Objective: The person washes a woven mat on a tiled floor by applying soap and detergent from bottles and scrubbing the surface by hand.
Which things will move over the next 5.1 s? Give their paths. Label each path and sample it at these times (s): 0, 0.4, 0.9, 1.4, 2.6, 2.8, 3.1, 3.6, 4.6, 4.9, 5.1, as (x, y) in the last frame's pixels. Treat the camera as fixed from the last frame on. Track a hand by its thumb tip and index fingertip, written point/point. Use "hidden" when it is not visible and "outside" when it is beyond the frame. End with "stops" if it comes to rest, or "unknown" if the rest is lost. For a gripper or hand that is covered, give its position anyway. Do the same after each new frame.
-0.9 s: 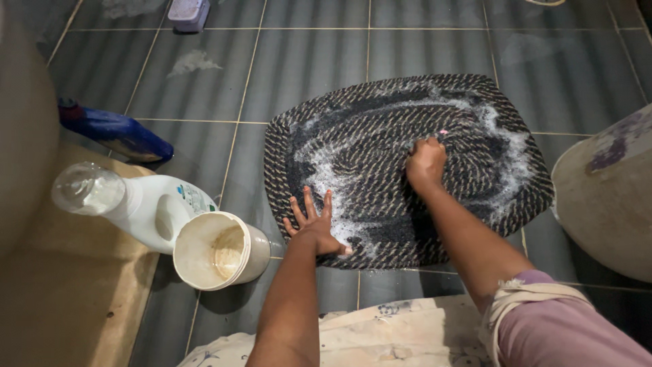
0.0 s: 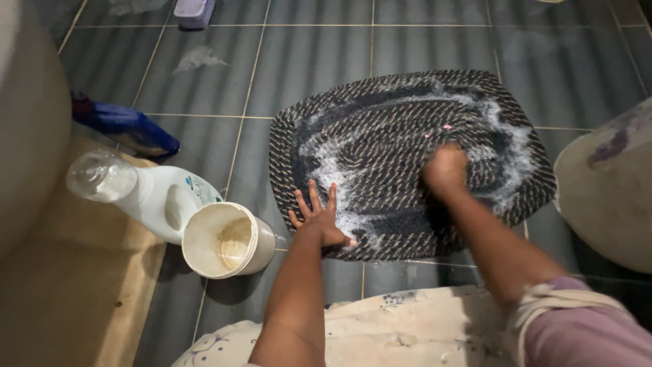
small scrub brush: (440, 163) (379, 177) (379, 177) (382, 176) (379, 186) (448, 174) (413, 182) (461, 174) (471, 181) (450, 192) (406, 195)
right hand: (433, 162)/(436, 161) (376, 177)/(374, 173) (378, 180)/(372, 175) (377, 181)/(374, 176) (379, 195)/(376, 193) (439, 176)/(437, 173) (409, 184)/(408, 185) (452, 178)/(454, 180) (457, 185)/(459, 185) (443, 189)/(447, 191) (406, 194)/(406, 191)

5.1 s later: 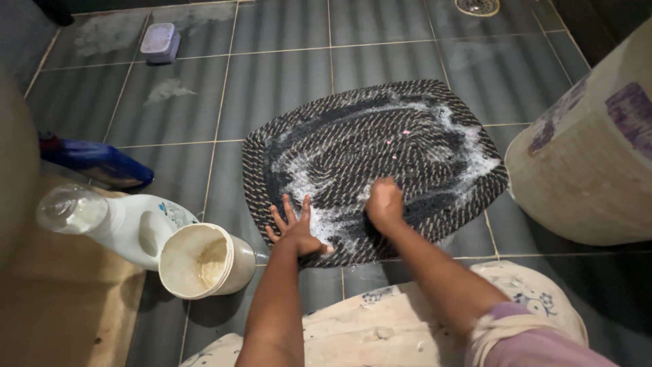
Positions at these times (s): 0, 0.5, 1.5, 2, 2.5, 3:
small scrub brush: (379, 197) (420, 191) (344, 207) (301, 147) (325, 204) (303, 171)
left hand: (332, 254)/(305, 194) (339, 250)/(303, 196) (336, 258)/(302, 196) (338, 252)/(295, 193) (338, 253)/(288, 197) (337, 250)/(290, 195)
right hand: (378, 196)/(378, 194) (416, 189)/(417, 192) (339, 206)/(342, 203) (293, 148)/(295, 147) (319, 211)/(315, 204) (293, 174)/(296, 172)

